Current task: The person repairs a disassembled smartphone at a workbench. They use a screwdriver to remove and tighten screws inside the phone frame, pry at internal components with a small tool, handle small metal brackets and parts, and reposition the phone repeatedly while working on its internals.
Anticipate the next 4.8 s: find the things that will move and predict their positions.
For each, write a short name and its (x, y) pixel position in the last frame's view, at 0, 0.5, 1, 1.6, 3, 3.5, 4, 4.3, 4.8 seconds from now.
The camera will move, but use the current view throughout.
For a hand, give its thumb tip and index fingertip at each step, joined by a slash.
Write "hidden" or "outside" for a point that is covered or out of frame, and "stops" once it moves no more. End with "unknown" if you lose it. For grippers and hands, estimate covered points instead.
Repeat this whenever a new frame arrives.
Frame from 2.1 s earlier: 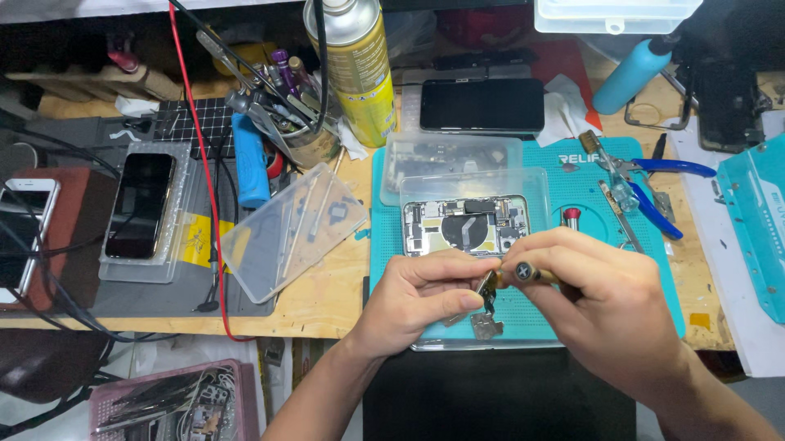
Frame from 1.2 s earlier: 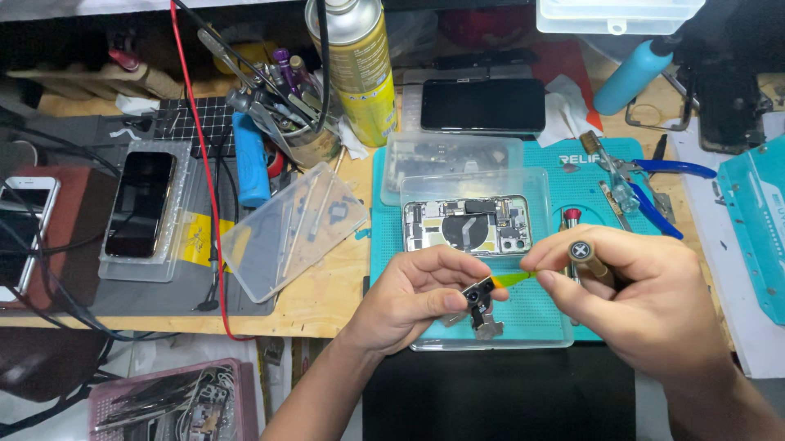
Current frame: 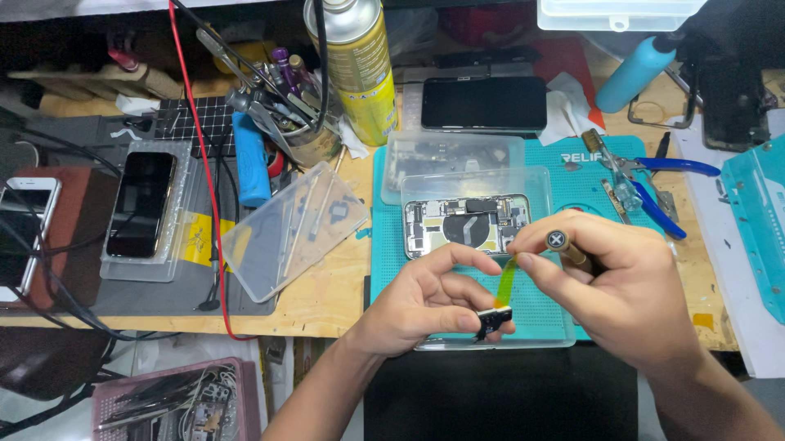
black dual camera module: (493, 320) (487, 277) (445, 243) (493, 245) (472, 220) (477, 227) hidden hidden hidden
yellow-green tape strip: (505, 284) hidden hidden (532, 323) (525, 277) (528, 331) stops
brass screwdriver: (570, 251) (542, 286) (572, 251) (554, 324) (571, 283) (541, 355) (578, 300) (616, 282) (619, 283)
left hand: (471, 319)/(491, 276) (498, 294)/(491, 262) (454, 253)/(445, 228) (506, 259)/(498, 231) (481, 237)/(469, 205) (491, 241)/(483, 211) (496, 255)/(516, 246) (503, 256)/(504, 253) (498, 259)/(494, 255)
right hand: (528, 261)/(523, 252) (521, 286)/(509, 270) (561, 259)/(560, 238) (557, 338)/(549, 318) (560, 301)/(561, 288) (543, 367)/(539, 351) (547, 326)/(555, 296) (576, 296)/(596, 273) (579, 295)/(595, 269)

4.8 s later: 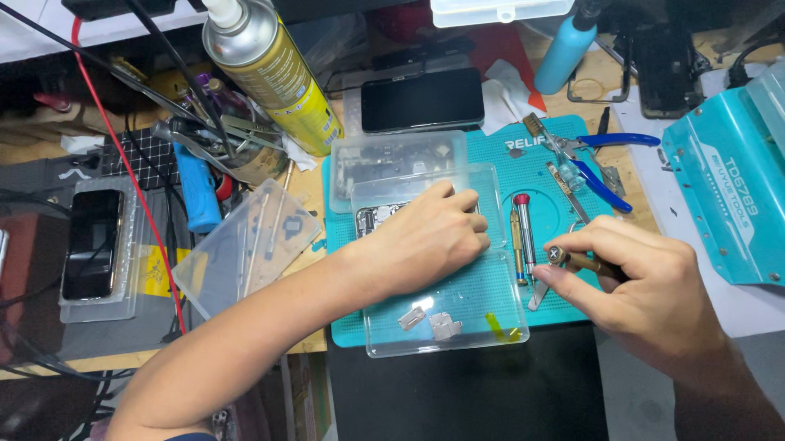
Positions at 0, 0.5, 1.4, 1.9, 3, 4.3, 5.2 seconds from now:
opened smartphone frame: (415, 224) (415, 224) (428, 228) (434, 220) (376, 212) (415, 211) (457, 244)
black dual camera module: hidden hidden hidden hidden (460, 222) (432, 245) hidden
brass screwdriver: (581, 262) (565, 255) (498, 206) (504, 191) (534, 192) (529, 288) (544, 298)
left hand: (466, 252)/(463, 248) (477, 241)/(471, 234) (418, 222)/(414, 207) (430, 207)/(421, 190) (450, 237)/(453, 215) (405, 237)/(432, 223) (446, 253)/(472, 252)
right hand: (545, 279)/(558, 251) (532, 271)/(549, 249) (485, 213)/(498, 215) (490, 201)/(505, 208) (488, 192)/(487, 189) (495, 257)/(495, 225) (547, 290)/(505, 246)

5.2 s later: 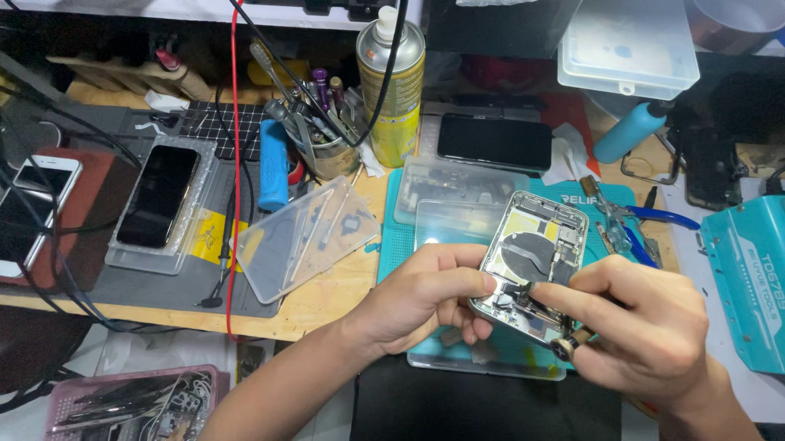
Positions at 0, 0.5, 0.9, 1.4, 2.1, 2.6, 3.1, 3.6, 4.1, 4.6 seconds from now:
opened smartphone frame: (531, 267) (531, 269) (530, 273) (533, 269) (534, 271) (531, 266) (514, 215) (413, 208) (425, 220) (446, 238)
black dual camera module: hidden hidden hidden hidden hidden hidden hidden (455, 240) (471, 249) (497, 270)
brass screwdriver: (574, 342) (572, 339) (571, 356) (587, 340) (586, 353) (580, 352) (573, 312) (490, 330) (495, 327) (587, 248)
wide metal cover bracket: (483, 353) (483, 353) (483, 353) (483, 353) (483, 353) (483, 353) (483, 353) (480, 350) (489, 351) (513, 273)
left hand: (489, 279)/(510, 285) (495, 284)/(515, 290) (495, 282)/(516, 292) (495, 284)/(515, 290) (498, 287)/(518, 293) (496, 281)/(519, 286) (484, 253)/(501, 244) (451, 248)/(449, 234) (443, 249)/(459, 239) (462, 277)/(486, 260)
right hand: (575, 335)/(546, 285) (573, 337)/(551, 289) (571, 351)/(552, 293) (583, 324)/(564, 274) (578, 344)/(556, 292) (554, 333)/(548, 286) (538, 296)/(538, 255) (487, 359)/(475, 325) (496, 356)/(497, 335) (538, 276)/(542, 260)

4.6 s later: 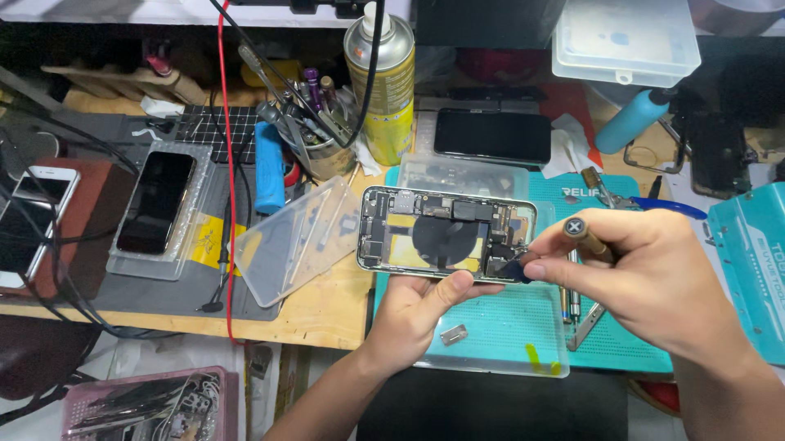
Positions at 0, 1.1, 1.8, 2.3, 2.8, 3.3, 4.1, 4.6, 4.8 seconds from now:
opened smartphone frame: (446, 235) (450, 244) (450, 239) (448, 241) (451, 251) stops
black dual camera module: (499, 266) hidden hidden hidden hidden hidden (505, 284) hidden hidden
brass screwdriver: (590, 241) (558, 272) (562, 275) (565, 280) (561, 281) (560, 279) (615, 259) (580, 296) (572, 299)
wide metal cover bracket: (514, 269) (504, 280) (503, 280) (503, 281) (505, 290) (508, 292) (531, 264) (513, 285) (508, 288)
left hand: (464, 275)/(488, 256) (472, 294)/(495, 269) (471, 285)/(496, 262) (469, 287)/(496, 265) (472, 302)/(500, 278) (472, 302)/(500, 273) (466, 296)/(490, 270) (468, 298)/(498, 276) (481, 300)/(499, 273)
right hand: (541, 272)/(544, 255) (530, 289)/(521, 267) (531, 285)/(524, 267) (540, 278)/(527, 263) (539, 287)/(526, 278) (541, 287)/(529, 275) (570, 262)/(562, 240) (560, 291)/(542, 270) (551, 294)/(534, 270)

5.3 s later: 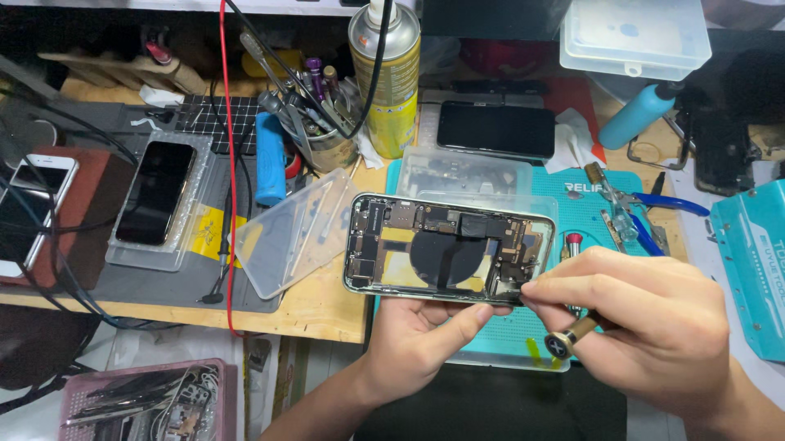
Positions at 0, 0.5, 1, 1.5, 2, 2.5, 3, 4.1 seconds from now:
opened smartphone frame: (449, 250) (450, 255) (451, 262) (450, 262) (435, 253) (437, 240) (385, 197) (500, 195)
brass screwdriver: (574, 334) (566, 312) (563, 316) (554, 318) (580, 293) (561, 254) (545, 217) hidden
wide metal cover bracket: (509, 290) (509, 293) (506, 295) (506, 293) (494, 286) (491, 267) (443, 221) (542, 238)
left hand: (482, 313)/(497, 278) (483, 318)/(498, 282) (484, 320)/(498, 285) (489, 321)/(496, 278) (479, 291)/(484, 259) (479, 272)/(482, 251) (432, 221)/(423, 200) (532, 231)/(534, 218)
right hand: (547, 305)/(539, 281) (547, 299)/(532, 279) (539, 299)/(534, 280) (529, 294)/(528, 273) (516, 284)/(553, 255) (509, 271)/(503, 264) (536, 226)/(530, 204) (578, 252)/(582, 236)

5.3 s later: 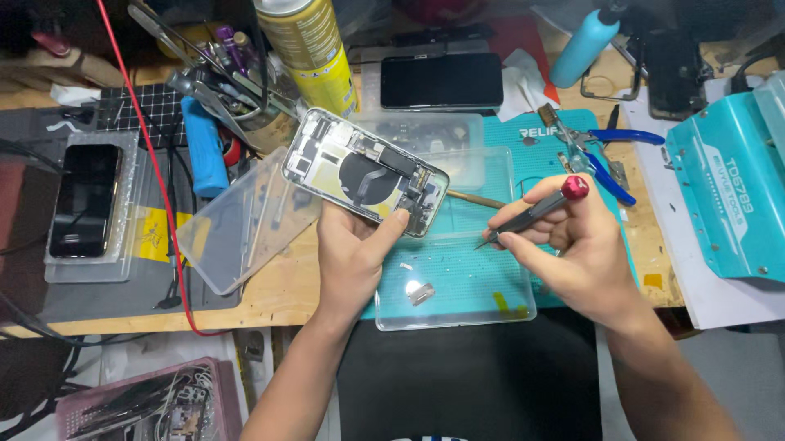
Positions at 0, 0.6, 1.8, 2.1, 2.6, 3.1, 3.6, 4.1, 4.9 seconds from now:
opened smartphone frame: (365, 173) (386, 184) (398, 185) (399, 184) (405, 187) (456, 203) (459, 210) (451, 209) (448, 206)
wide metal cover bracket: (413, 219) (422, 236) (428, 245) (428, 244) (433, 249) (478, 271) (483, 283) stops
red-capped silver screwdriver: (535, 213) (542, 230) (530, 229) (539, 226) (565, 228) (609, 212) (586, 216) (582, 220) (581, 231)
left hand: (400, 213)/(379, 172) (405, 236)/(356, 158) (417, 241)/(414, 214) (418, 240)/(414, 210) (424, 244)/(415, 213) (475, 273)/(475, 239) (478, 284)/(468, 262) (474, 281)/(463, 270) (470, 279)/(460, 268)
right hand: (510, 237)/(530, 192) (528, 260)/(574, 174) (517, 259)/(550, 182) (522, 258)/(561, 180) (544, 250)/(613, 168) (575, 233)/(701, 142) (555, 240)/(669, 145) (550, 243)/(665, 141) (542, 251)/(667, 154)

